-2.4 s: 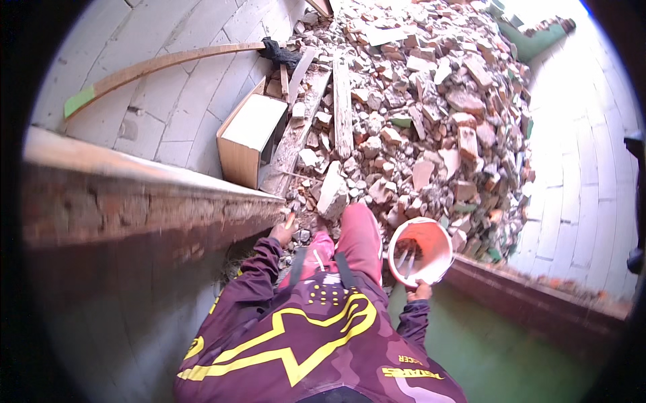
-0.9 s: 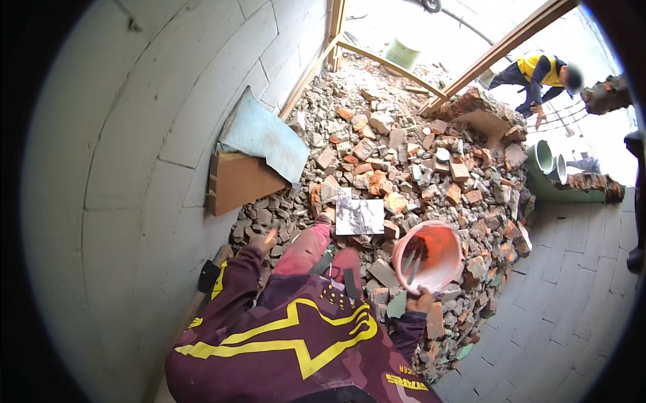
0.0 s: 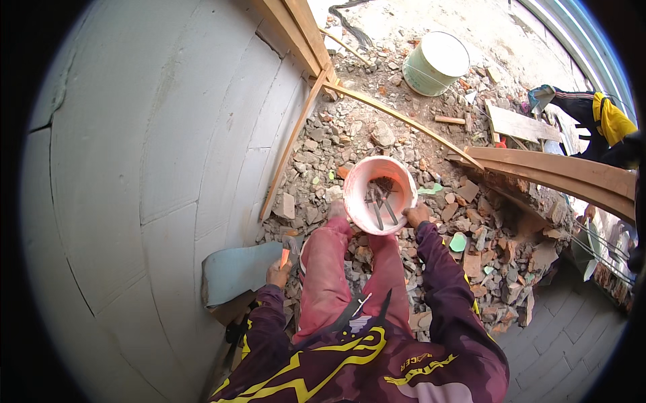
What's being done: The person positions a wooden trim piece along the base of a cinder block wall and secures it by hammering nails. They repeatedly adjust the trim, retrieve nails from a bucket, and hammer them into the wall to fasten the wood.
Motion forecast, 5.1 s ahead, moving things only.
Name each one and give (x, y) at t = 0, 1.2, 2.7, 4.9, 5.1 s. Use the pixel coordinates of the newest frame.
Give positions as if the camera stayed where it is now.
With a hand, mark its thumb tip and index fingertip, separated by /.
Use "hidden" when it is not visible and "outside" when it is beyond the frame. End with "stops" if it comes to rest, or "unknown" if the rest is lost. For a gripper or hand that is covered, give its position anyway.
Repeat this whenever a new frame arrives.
orange plastic bucket: (380, 195) (354, 144) stops
claw hammer with orange and black handle: (285, 257) (318, 141) (316, 148) (417, 143) (433, 155)
long thin wooden trim strip: (293, 143) (293, 143) (302, 110) (348, 99) (363, 109)
left hand: (290, 261)/(289, 260) (321, 146)/(320, 146) (305, 116)/(301, 112) (357, 110)/(356, 111) (367, 113)/(364, 114)
right hand: (405, 212)/(407, 205) (351, 135)/(351, 131) (313, 166)/(316, 152) (408, 141)/(407, 138) (421, 149)/(416, 148)

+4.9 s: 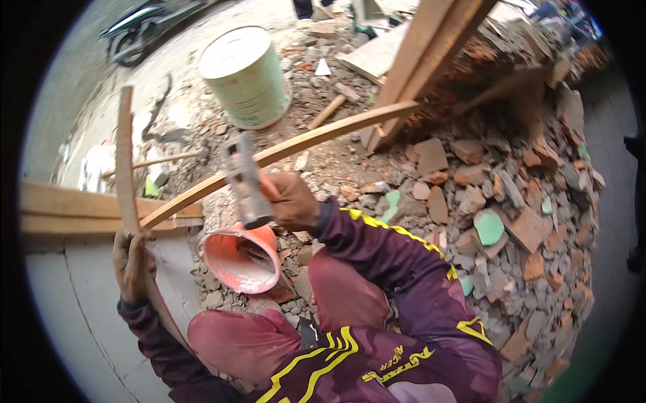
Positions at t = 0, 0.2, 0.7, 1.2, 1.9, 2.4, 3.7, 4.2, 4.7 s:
claw hammer with orange and black handle: (264, 185) (311, 174) (195, 221) (168, 253) (210, 293) (259, 262) (326, 229) (327, 230) (333, 233)
long thin wooden trim strip: (133, 234) (151, 226) (77, 291) (186, 400) (290, 387) (315, 352) (309, 331) (322, 336) (323, 343)
right hand: (244, 201)/(241, 199) (281, 189)/(277, 195) (175, 233)/(188, 243) (162, 266)/(176, 272) (208, 310)/(215, 307) (266, 280)/(267, 273) (323, 241)/(324, 243) (323, 242)/(326, 241) (348, 240)/(342, 234)

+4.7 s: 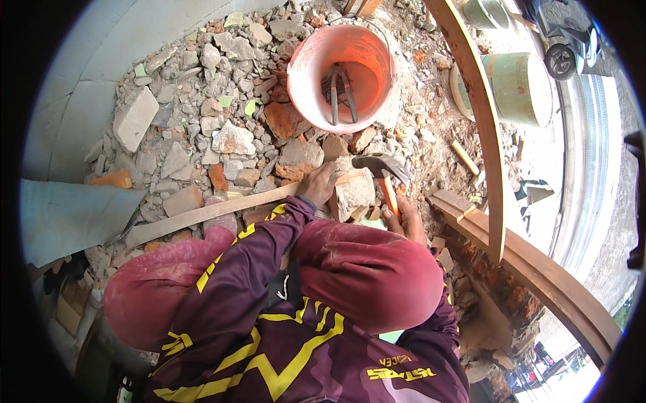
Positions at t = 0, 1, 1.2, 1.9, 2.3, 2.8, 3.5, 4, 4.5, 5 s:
claw hammer with orange and black handle: (390, 194) (385, 194) (387, 194) (374, 191) (386, 195) (432, 209) (418, 193) (435, 199) (374, 209) (443, 194)
long thin wooden trim strip: (237, 204) (239, 203) (239, 203) (238, 203) (234, 206) (236, 209) (234, 209) (232, 210) (228, 210) (264, 182)
left hand: (338, 175)/(334, 171) (338, 173)/(335, 171) (338, 174)/(335, 172) (339, 176)/(335, 170) (323, 198)/(309, 177) (323, 201)/(311, 185) (311, 195)/(310, 187) (314, 198)/(310, 186) (320, 198)/(309, 184) (324, 176)/(302, 152)
right hand: (387, 212)/(389, 204) (383, 210)/(390, 192) (385, 213)/(391, 192) (378, 210)/(385, 196) (384, 215)/(392, 195) (409, 214)/(414, 196) (403, 212)/(411, 204) (414, 214)/(413, 211) (378, 220)/(383, 214) (428, 203)/(424, 204)

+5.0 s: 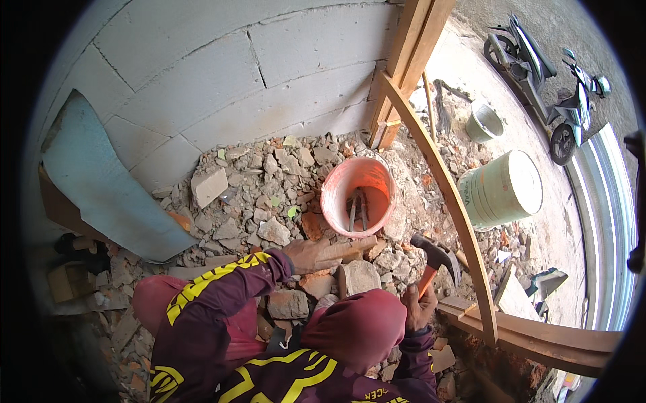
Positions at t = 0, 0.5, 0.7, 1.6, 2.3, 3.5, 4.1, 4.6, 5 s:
claw hammer with orange and black handle: (427, 279) (498, 163) (420, 150) (322, 135) (322, 129) (295, 115) (306, 132) (376, 112) (387, 107)
long thin wooden trim strip: (293, 261) (361, 64) (378, 46) (380, 70) (282, 123) (293, 95) (285, 102) (303, 95) (303, 91)
left hand: (336, 264)/(324, 247) (395, 64)/(371, 45) (402, 54)/(382, 37) (404, 76)/(397, 61) (194, 105)/(193, 106) (228, 128)/(230, 112) (235, 127)/(233, 113) (233, 126)/(230, 110) (231, 127)/(226, 109)
right hand: (414, 286)/(412, 289) (477, 149)/(471, 141) (403, 129)/(402, 123) (309, 127)/(302, 122) (320, 112)/(313, 114) (290, 101)/(283, 102) (308, 118)/(299, 121) (376, 102)/(377, 104) (392, 102)/(387, 97)

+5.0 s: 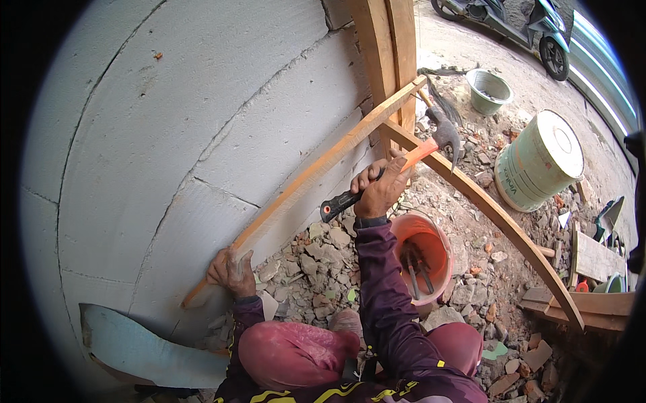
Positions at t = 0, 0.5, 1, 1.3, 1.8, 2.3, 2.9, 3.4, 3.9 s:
claw hammer with orange and black handle: (402, 165) (396, 156) (408, 166) (420, 174) (403, 160) (421, 172) (446, 193) (409, 166) (447, 190)
right hand: (405, 158)/(394, 150) (397, 147)/(386, 150) (412, 158)/(393, 161) (411, 155)/(398, 160) (403, 149)/(399, 162) (411, 159)/(404, 174) (431, 161)/(426, 173) (397, 155)/(403, 167) (419, 163)/(422, 178)

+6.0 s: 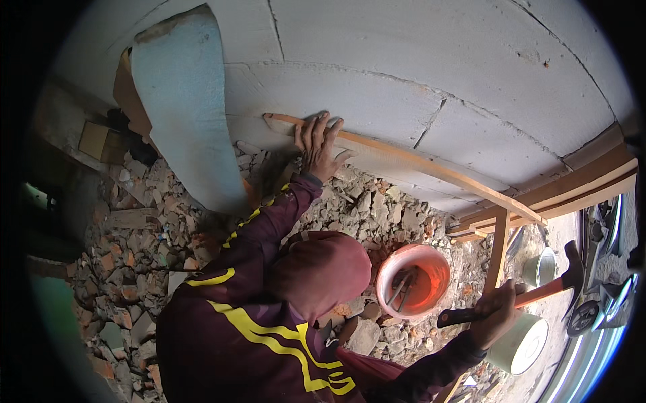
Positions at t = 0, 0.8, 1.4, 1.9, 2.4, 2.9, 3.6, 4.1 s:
claw hammer with orange and black handle: (523, 299) (459, 350) (426, 400) (340, 372) hidden hidden hidden hidden
long thin wooden trim strip: (409, 158) (424, 162) stops
light blue flexible sheet: (187, 106) (187, 106) (187, 106) (187, 106) (187, 106) (187, 106) (187, 106) (170, 105)
left hand: (354, 154)/(341, 121) (344, 141)/(321, 109) outside outside unknown
right hand: (511, 281)/(503, 296) (454, 342)/(454, 336) outside/(416, 400) (327, 375)/(327, 375) outside/(441, 402) (452, 309)/(451, 303) (403, 259)/(408, 253) (359, 249)/(368, 237)

